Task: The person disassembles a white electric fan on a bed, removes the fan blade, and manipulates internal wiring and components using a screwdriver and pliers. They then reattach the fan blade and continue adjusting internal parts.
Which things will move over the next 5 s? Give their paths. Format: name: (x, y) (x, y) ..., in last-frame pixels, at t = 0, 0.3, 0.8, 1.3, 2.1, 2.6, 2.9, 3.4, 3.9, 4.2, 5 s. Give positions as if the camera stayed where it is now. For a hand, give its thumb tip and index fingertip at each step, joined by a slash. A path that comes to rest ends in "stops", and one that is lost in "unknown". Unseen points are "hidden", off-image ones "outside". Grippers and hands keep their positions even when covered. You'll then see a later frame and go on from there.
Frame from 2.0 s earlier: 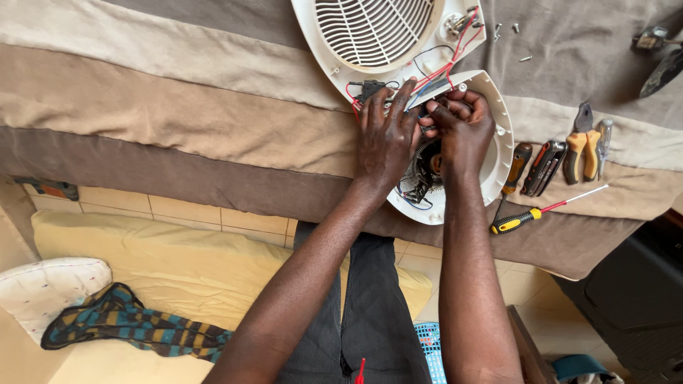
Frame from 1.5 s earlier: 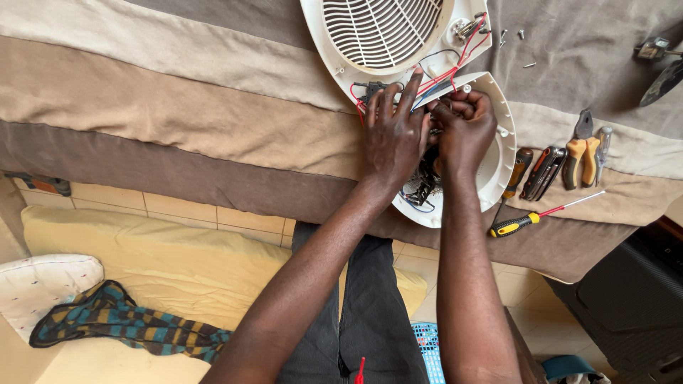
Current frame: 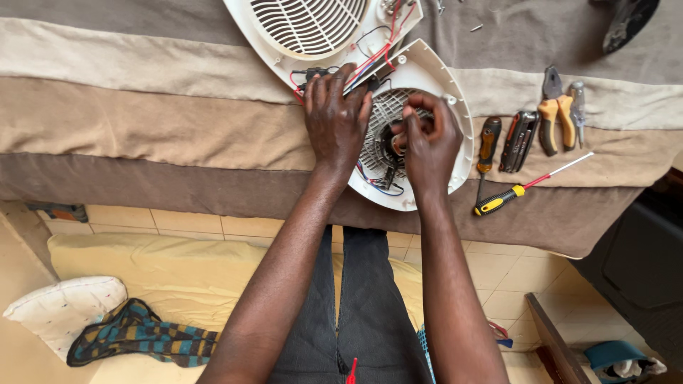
yellow and black screwdriver with red shaft: (521, 189) (521, 189) (526, 182) (528, 128) (329, 135) (334, 123) (329, 127) (325, 125) (327, 127) (335, 123) (336, 123)
left hand: (367, 96)/(359, 92) (364, 97)/(359, 90) (367, 92)/(362, 87) (363, 92)/(358, 87) (359, 84)/(357, 88) stops
right hand: (405, 110)/(408, 103) (506, 154)/(512, 148) (507, 183)/(522, 182) (534, 169)/(571, 160) (361, 120)/(367, 117) (365, 111)/(368, 102) (358, 109)/(364, 106) (358, 111)/(360, 105) (356, 110)/(362, 106) (365, 109)/(369, 103) (370, 110)/(375, 105)

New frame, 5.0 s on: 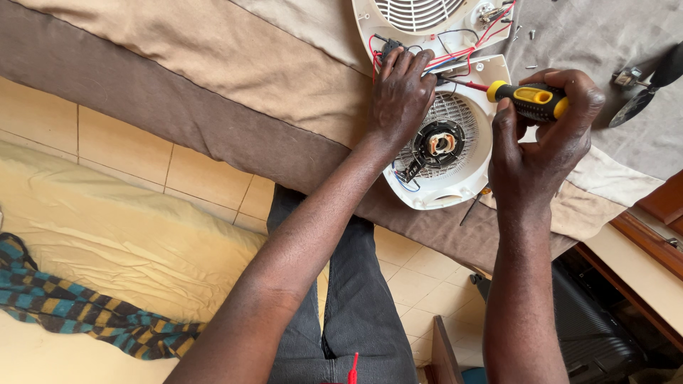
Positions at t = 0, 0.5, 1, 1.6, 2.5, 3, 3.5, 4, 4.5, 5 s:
yellow and black screwdriver with red shaft: (502, 92) (505, 90) (511, 93) (507, 89) (529, 72) (543, 61) (512, 73) (560, 47) (578, 52) (565, 38)
left hand: (428, 86)/(426, 84) (429, 86)/(427, 83) (430, 87)/(428, 83) (429, 86)/(426, 83) (435, 94)/(434, 84) (444, 91)/(441, 77) (477, 94)/(463, 60) (471, 90)/(450, 62) (491, 65)/(471, 36) (495, 68)/(474, 36)

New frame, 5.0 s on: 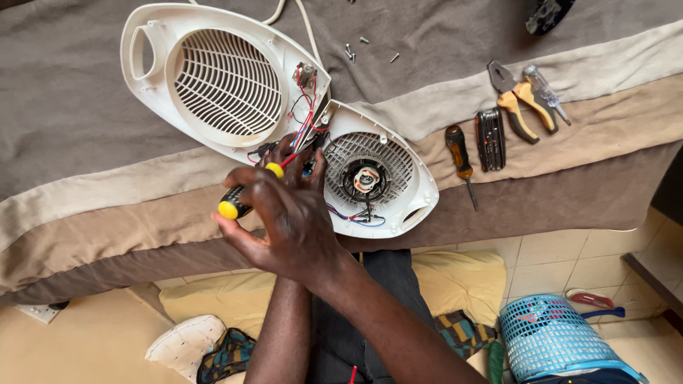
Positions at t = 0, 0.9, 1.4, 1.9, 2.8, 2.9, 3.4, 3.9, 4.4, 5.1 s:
yellow and black screwdriver with red shaft: (273, 172) (289, 167) (283, 178) (294, 158) (290, 152) (314, 132) (319, 118) (332, 97) (492, 63) (471, 50)
left hand: (311, 157)/(286, 139) (323, 157)/(313, 156) (329, 142)/(324, 146) (333, 131)/(330, 135) (329, 125)/(329, 128) (329, 126)/(331, 132) (332, 134)/(329, 138) (327, 135)/(320, 135) (320, 148)/(312, 143) (314, 150)/(304, 145)
right hand: (220, 221)/(233, 187) (261, 200)/(266, 179) (261, 199)/(271, 181) (281, 178)/(248, 132) (290, 165)/(278, 156) (307, 128)/(315, 120) (302, 117)/(306, 107) (336, 119)/(343, 95) (481, 73)/(498, 67) (401, 85)/(401, 77)

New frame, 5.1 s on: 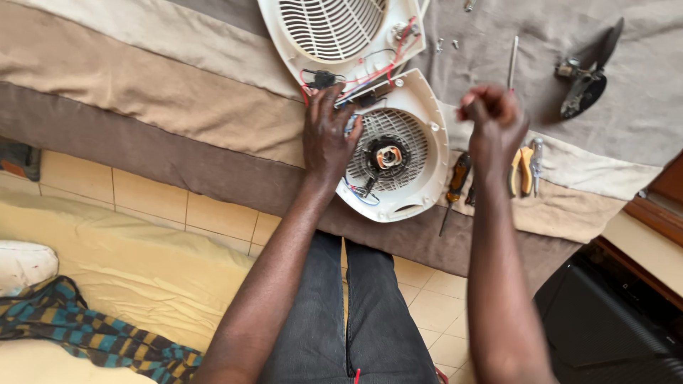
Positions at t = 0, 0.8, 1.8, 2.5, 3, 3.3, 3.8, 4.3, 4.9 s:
yellow and black screwdriver with red shaft: (508, 107) (508, 107) (501, 116) (412, 128) (378, 116) (378, 114) (337, 106) (335, 108) (333, 117)
left hand: (357, 118)/(352, 109) (355, 117)/(348, 103) (357, 114)/(350, 106) (354, 109)/(348, 109) (354, 102)/(351, 111) (354, 102)/(350, 111) (355, 103)/(352, 113) stops
right hand: (469, 99)/(471, 93) (357, 103)/(361, 97) (489, 137)/(508, 127) (414, 138)/(442, 121) (379, 132)/(378, 122) (376, 128)/(375, 118) (312, 109)/(325, 96) (310, 111)/(311, 95) (318, 130)/(319, 106)

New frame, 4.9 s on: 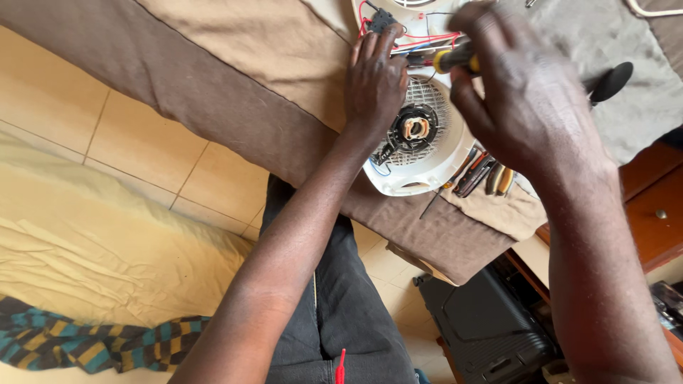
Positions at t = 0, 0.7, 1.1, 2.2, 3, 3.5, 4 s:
yellow and black screwdriver with red shaft: (445, 61) (460, 54) (449, 56) hidden (443, 52) (486, 62) (507, 87)
left hand: (403, 67)/(400, 68) (402, 67)/(399, 68) (396, 69)/(394, 67) (378, 74)/(377, 56) (373, 55)/(410, 49) outside/(499, 10) (538, 55)/(549, 33)
right hand: (459, 66)/(469, 38) (468, 64)/(510, 17) (447, 71)/(475, 45) unknown

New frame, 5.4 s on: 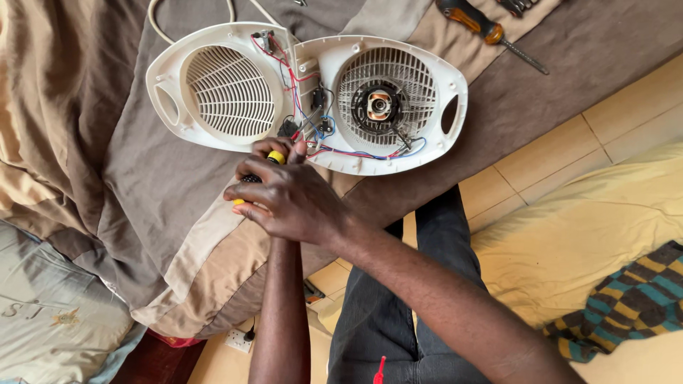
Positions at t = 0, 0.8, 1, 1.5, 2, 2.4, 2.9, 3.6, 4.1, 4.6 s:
yellow and black screwdriver with red shaft: (276, 158) (276, 153) (275, 147) (251, 151) (256, 129) (261, 148) (253, 126) (581, 79) (581, 9) (573, 13)
left hand: (286, 150)/(283, 142) (298, 129)/(294, 127) (309, 131)/(302, 128) (325, 127)/(301, 124) (329, 117)/(297, 111) (328, 118)/(296, 113) (324, 121)/(297, 114) (330, 196)/(314, 188) (363, 192)/(356, 189) (340, 177)/(333, 170)
right hand: (238, 213)/(226, 196) (233, 184)/(242, 194) (217, 155)/(231, 167) (199, 183)/(182, 185) (187, 170)/(173, 142) (195, 182)/(197, 185) (208, 143)/(195, 125) (620, 16)/outside outside (526, 55)/(529, 37)

